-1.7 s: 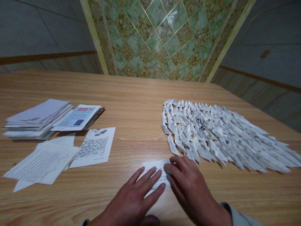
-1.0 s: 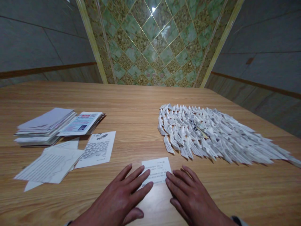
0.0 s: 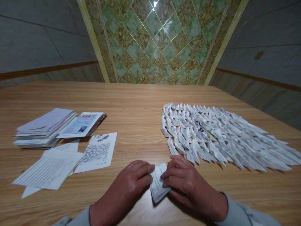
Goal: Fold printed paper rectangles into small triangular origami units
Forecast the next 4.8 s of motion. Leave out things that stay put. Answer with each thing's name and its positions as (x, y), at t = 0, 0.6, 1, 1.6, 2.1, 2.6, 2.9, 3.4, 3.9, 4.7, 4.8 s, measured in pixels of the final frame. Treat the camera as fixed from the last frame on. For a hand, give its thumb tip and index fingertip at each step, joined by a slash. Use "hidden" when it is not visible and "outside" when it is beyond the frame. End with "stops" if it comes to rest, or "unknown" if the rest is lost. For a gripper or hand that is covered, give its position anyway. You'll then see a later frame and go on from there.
small folded printed paper: (159, 182) (162, 181) (160, 181) (160, 181) (161, 180) (158, 181) (153, 181) (153, 178) (153, 180) (150, 176) (150, 175)
left hand: (153, 180)/(152, 185) (148, 187)/(158, 187) (148, 187)/(158, 183) (152, 202)/(162, 190) (148, 203)/(163, 190) (142, 209)/(157, 196) (147, 215)/(155, 198) (136, 186)/(143, 186) (147, 191)/(153, 186) (146, 190)/(149, 191) (145, 188)/(147, 193)
right hand: (165, 185)/(163, 191) (164, 177)/(168, 181) (164, 177)/(166, 178) (166, 174)/(161, 171) (171, 216)/(167, 190) (175, 206)/(167, 188) (163, 189)/(160, 183) (151, 190)/(155, 187) (161, 177)/(160, 181) (157, 181)/(154, 185) (159, 179)/(156, 182)

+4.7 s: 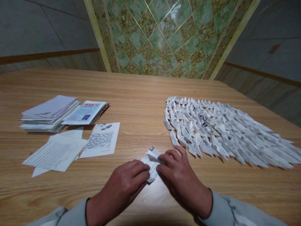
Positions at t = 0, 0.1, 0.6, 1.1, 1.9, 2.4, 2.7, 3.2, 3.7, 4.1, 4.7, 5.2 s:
small folded printed paper: (152, 164) (152, 163) (152, 159) (152, 159) (152, 157) (152, 157) (153, 157) (151, 157) (152, 157) (152, 157) (153, 163) (157, 163)
left hand: (148, 177)/(151, 178) (148, 175)/(149, 179) (147, 169)/(147, 174) (146, 164)/(142, 169) (147, 162)/(140, 163) (146, 161)/(140, 163) (150, 167)/(147, 167) (149, 176)/(151, 171) (149, 173)/(151, 169) (144, 164)/(145, 165) (145, 196)/(152, 176) (152, 204)/(161, 177)
right hand: (159, 170)/(156, 173) (161, 168)/(158, 170) (159, 169)/(155, 173) (166, 168)/(157, 171) (154, 168)/(157, 170) (154, 169)/(156, 168) (154, 168)/(156, 167) (155, 167)/(157, 167) (155, 170)/(156, 169) (156, 166)/(155, 168) (161, 172)/(161, 177) (164, 164)/(164, 166)

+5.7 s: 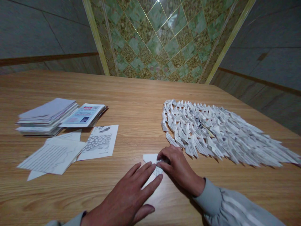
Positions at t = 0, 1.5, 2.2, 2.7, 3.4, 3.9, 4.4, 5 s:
left hand: (149, 206)/(162, 178) (143, 207)/(162, 182) (151, 196)/(160, 183) (150, 193)/(158, 185) (147, 191)/(159, 184) (152, 192)/(159, 184) (157, 189)/(160, 184) (151, 184)/(157, 167)
right hand: (157, 164)/(158, 161) (166, 172)/(164, 172) (161, 164)/(160, 162) (162, 164)/(159, 161) (162, 163)/(159, 165) (159, 162)/(160, 165) (157, 173)/(161, 175) (156, 175)/(154, 169)

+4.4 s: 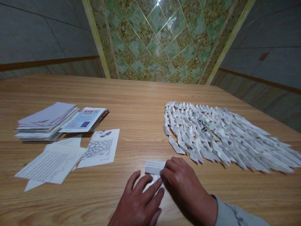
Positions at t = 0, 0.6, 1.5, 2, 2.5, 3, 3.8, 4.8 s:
small folded printed paper: (156, 171) (157, 173) (159, 173) (158, 180) (160, 173) (157, 171) (157, 169) (157, 168)
left hand: (162, 199)/(164, 193) (155, 193)/(161, 174) (150, 169)/(153, 166) (149, 176)/(150, 175) (150, 173)/(153, 177) (150, 176)/(149, 180) (146, 168)/(142, 172) (144, 168)/(139, 169)
right hand: (161, 180)/(165, 182) (159, 182)/(157, 176) (168, 168)/(169, 172) (164, 181)/(164, 175) (166, 169)/(167, 177) (161, 181)/(166, 183) (166, 171)/(169, 176) (165, 183)/(163, 185)

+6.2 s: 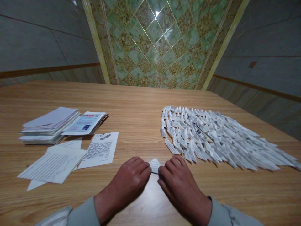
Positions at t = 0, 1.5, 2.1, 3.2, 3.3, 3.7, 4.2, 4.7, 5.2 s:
small folded printed paper: (155, 166) (150, 180) (153, 169) (150, 173) (150, 174) (151, 179) (154, 177) (152, 178) (147, 174)
left hand: (149, 171)/(150, 174) (145, 169)/(146, 172) (151, 175)/(155, 176) (153, 171)/(152, 174) (153, 171)/(151, 174) (154, 176)/(153, 182) (152, 179)/(154, 174) (147, 183)/(151, 174) (139, 171)/(142, 177)
right hand: (159, 178)/(161, 179) (154, 181)/(154, 190) (156, 175)/(153, 176) (148, 177)/(151, 173) (148, 176)/(150, 173) (150, 174)/(153, 173) (155, 179)/(152, 173) (159, 175)/(155, 177) (155, 178)/(153, 171)

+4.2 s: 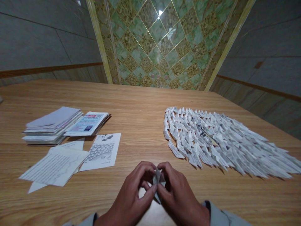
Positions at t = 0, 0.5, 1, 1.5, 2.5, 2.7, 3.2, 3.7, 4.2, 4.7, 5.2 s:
small folded printed paper: (158, 182) (156, 183) (152, 180) (155, 195) (157, 195) (159, 194) (159, 185) (157, 189) (159, 181) (161, 184) (162, 185)
left hand: (156, 184)/(159, 180) (151, 188)/(155, 180) (143, 176)/(146, 183) (147, 189)/(152, 197) (156, 184)/(155, 196) (157, 183)/(156, 191) (157, 185)/(155, 194) (157, 184)/(155, 195) (153, 186)/(155, 176) (152, 184)/(158, 188) (154, 187)/(157, 194)
right hand: (159, 184)/(156, 177) (163, 181)/(159, 182) (160, 184)/(158, 176) (159, 177)/(162, 185) (157, 182)/(161, 191) (159, 176)/(164, 187) (163, 176)/(162, 185) (159, 179)/(161, 190) (164, 171)/(162, 178) (159, 179)/(162, 183) (157, 183)/(157, 182)

